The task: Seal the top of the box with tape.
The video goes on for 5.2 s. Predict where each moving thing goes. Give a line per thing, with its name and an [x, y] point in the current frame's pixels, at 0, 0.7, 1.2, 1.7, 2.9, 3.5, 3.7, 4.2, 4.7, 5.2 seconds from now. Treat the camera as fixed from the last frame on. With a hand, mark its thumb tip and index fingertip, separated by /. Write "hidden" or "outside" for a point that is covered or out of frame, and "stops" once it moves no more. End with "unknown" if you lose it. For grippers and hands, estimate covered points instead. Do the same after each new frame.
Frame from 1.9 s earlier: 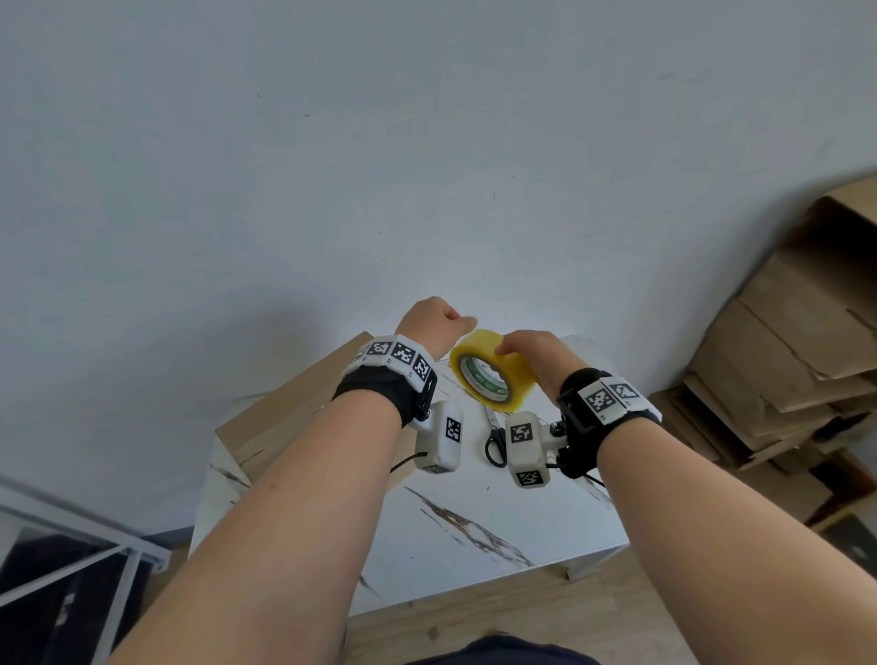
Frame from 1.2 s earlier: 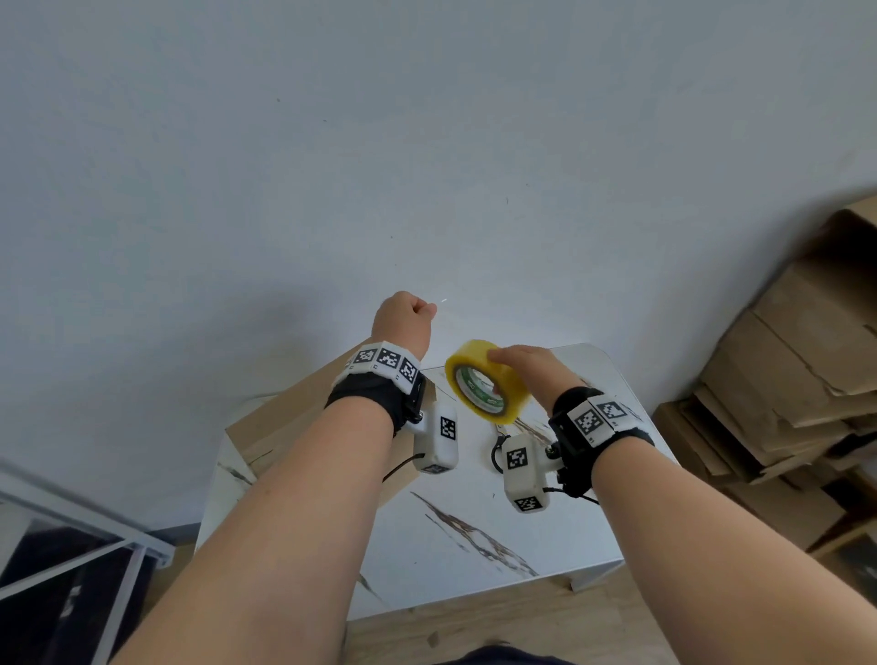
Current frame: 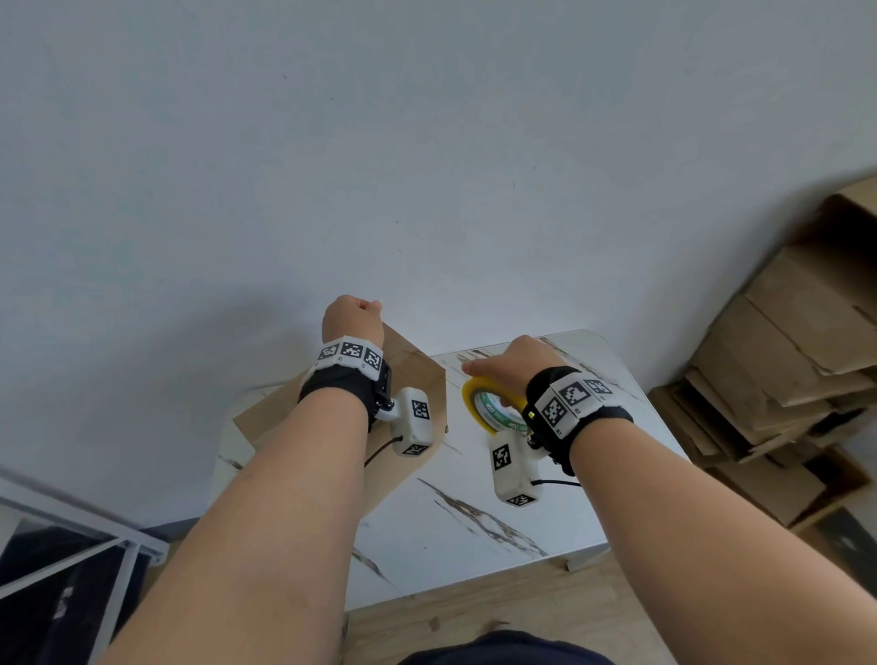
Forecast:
yellow tape roll: [496, 403] [470, 403] [468, 403] [470, 404] [471, 407] [456, 348] [466, 365] [463, 370] [467, 359] [467, 359]
brown cardboard box: [349, 418] [349, 418] [349, 418] [361, 404] [368, 428] [387, 417] [387, 415] [396, 413] [398, 418] [404, 407]
right hand: [470, 367]/[496, 387] [448, 375]/[474, 388] [443, 374]/[469, 382] [441, 372]/[471, 377] [451, 376]/[470, 385] [461, 339]/[462, 345] [463, 337]/[463, 350] [457, 346]/[457, 352] [522, 357]/[515, 361] [511, 431]/[521, 440]

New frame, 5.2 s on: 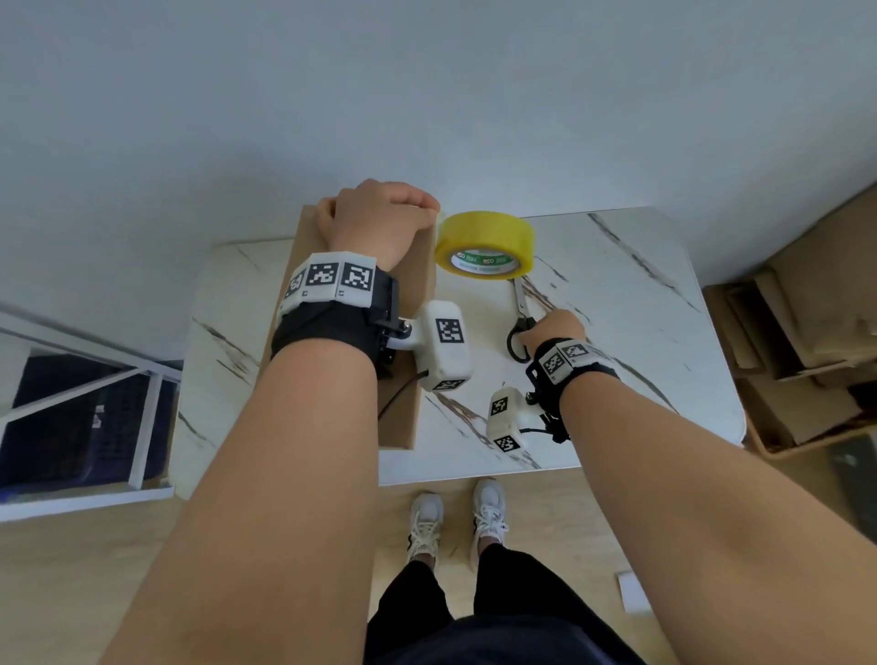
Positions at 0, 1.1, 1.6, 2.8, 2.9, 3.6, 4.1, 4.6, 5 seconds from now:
yellow tape roll: [484, 245] [484, 245] [484, 245] [484, 245] [456, 202] [448, 195] [434, 182] [441, 185] [441, 187]
brown cardboard box: [363, 326] [360, 364] [396, 374] [395, 354] [402, 367] stops
black-handled scissors: [522, 322] [529, 252] [475, 279] [452, 253] [455, 252] [457, 251] [497, 299] [532, 333] [522, 334]
left hand: [428, 207]/[435, 214] [404, 208]/[424, 211] [392, 199]/[411, 191] [433, 199]/[420, 197] [445, 210]/[421, 181] [438, 206]/[432, 182] [436, 193]/[429, 164] [433, 199]/[428, 163] [434, 203]/[428, 165]
right hand: [527, 332]/[537, 346] [512, 274]/[522, 285] [461, 252]/[476, 315] [428, 240]/[445, 290] [432, 244]/[447, 291] [435, 250]/[453, 282] [463, 298]/[495, 337] [529, 358]/[549, 359] [532, 348]/[540, 355]

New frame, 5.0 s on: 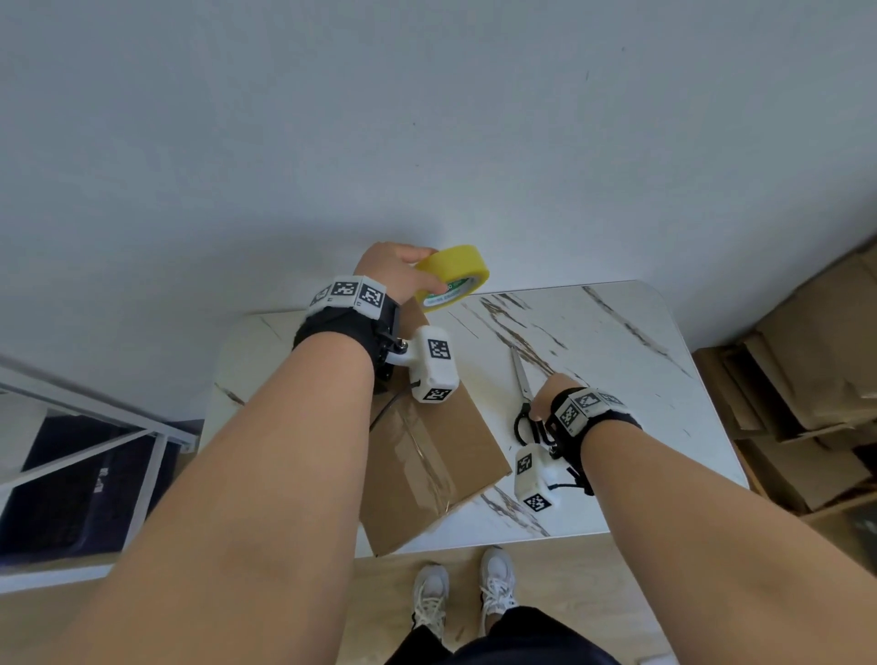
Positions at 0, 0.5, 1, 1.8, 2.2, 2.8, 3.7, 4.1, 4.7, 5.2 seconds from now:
yellow tape roll: [452, 276] [510, 275] [553, 261] [565, 276] [576, 278] [581, 300] [561, 392] [538, 417] stops
brown cardboard box: [421, 432] [421, 432] [421, 432] [421, 432] [421, 432] [421, 432] [421, 432] [421, 432] [409, 447] [405, 444]
black-handled scissors: [526, 402] [529, 432] stops
left hand: [445, 285]/[440, 253] [491, 284]/[501, 240] [512, 255]/[489, 232] [531, 251]/[520, 240] [515, 235]/[513, 240] [544, 249]/[540, 264] [499, 272]/[499, 265] [458, 246]/[466, 242] [399, 294]/[376, 323] [394, 295]/[387, 310]
right hand: [536, 412]/[544, 419] [518, 298]/[525, 240] [550, 287]/[567, 252] [558, 298]/[582, 270] [567, 298]/[585, 276] [556, 312]/[591, 317] [552, 416]/[543, 417] [577, 365]/[557, 357] [443, 290]/[443, 289] [420, 286]/[419, 293]

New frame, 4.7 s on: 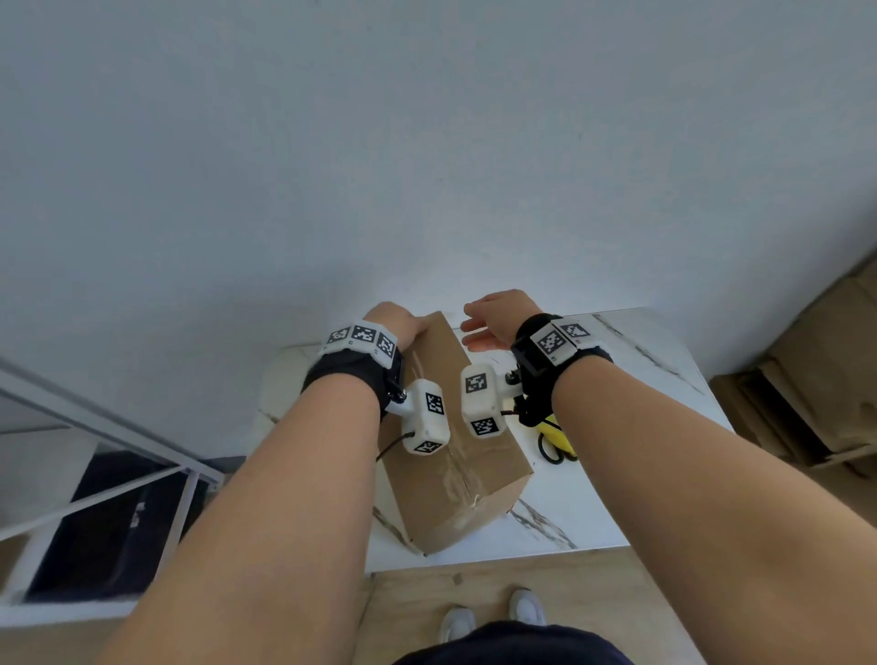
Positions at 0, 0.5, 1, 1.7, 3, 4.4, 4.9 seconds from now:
yellow tape roll: [559, 436] [559, 436] [559, 436] [559, 436] [559, 436] [577, 412] [587, 418]
brown cardboard box: [445, 436] [438, 434] [438, 434] [445, 430] [415, 382] [407, 349] [401, 361]
left hand: [429, 317]/[409, 343] [424, 318]/[417, 333] [425, 318]/[420, 342] [426, 320]/[421, 338] [328, 328]/[318, 328] [501, 328]/[480, 299] [502, 330]/[475, 304]
right hand: [467, 312]/[466, 314] [446, 310]/[446, 317] [453, 315]/[446, 306] [460, 332]/[442, 325] [479, 332]/[497, 333] [562, 426]/[564, 415] [573, 435]/[580, 447]

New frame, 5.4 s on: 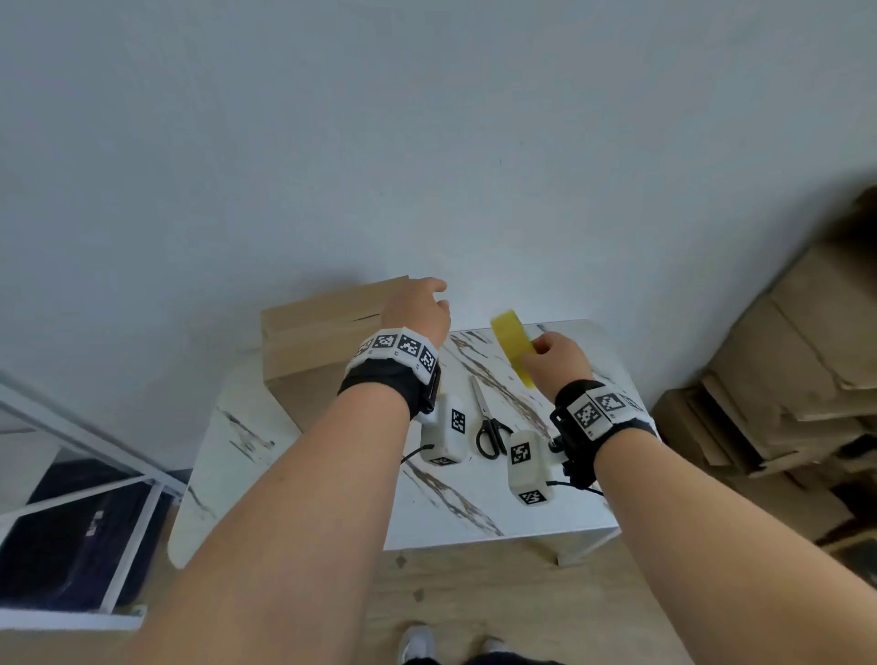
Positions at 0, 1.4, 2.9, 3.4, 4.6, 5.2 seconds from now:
yellow tape roll: [514, 346] [528, 346] [484, 374] [473, 373] [490, 348] [484, 369]
brown cardboard box: [336, 350] [336, 350] [354, 345] [362, 360] [345, 368] [345, 368]
left hand: [439, 298]/[442, 284] [482, 301]/[479, 320] [396, 367]/[382, 279] [428, 365]/[384, 308] [443, 274]/[433, 288] [401, 262]/[394, 281]
right hand: [526, 354]/[526, 356] [550, 359]/[547, 357] [488, 339]/[498, 343] [482, 338]/[483, 350] [497, 313]/[507, 334] [476, 325]/[493, 353]

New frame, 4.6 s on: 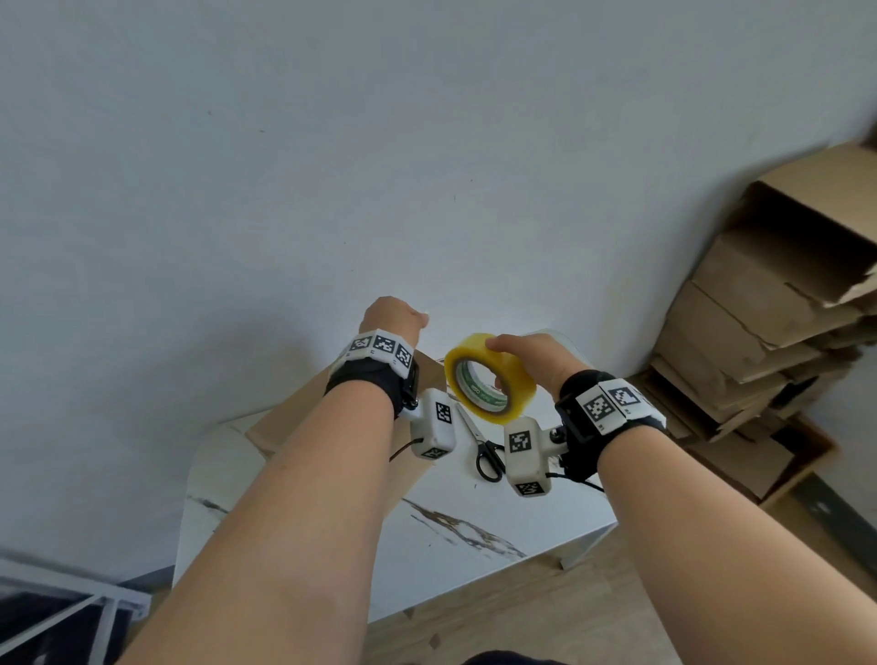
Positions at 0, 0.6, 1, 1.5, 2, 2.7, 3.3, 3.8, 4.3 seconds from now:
yellow tape roll: [489, 377] [489, 398] [474, 390] [471, 395] [473, 398] [469, 398] [468, 401] [468, 416] [464, 415]
left hand: [422, 313]/[413, 327] [377, 307]/[372, 326] [363, 325]/[356, 331] [369, 334]/[357, 338] [358, 328]/[360, 344] [380, 334]/[389, 340] [421, 361]/[432, 359] [420, 361]/[434, 363] [402, 349]/[384, 332]
right hand: [486, 341]/[497, 360] [467, 357]/[488, 381] [451, 359]/[470, 373] [460, 370]/[473, 376] [460, 369]/[475, 377] [454, 371]/[470, 381] [458, 370]/[470, 381] [448, 376]/[465, 400] [441, 367]/[443, 384]

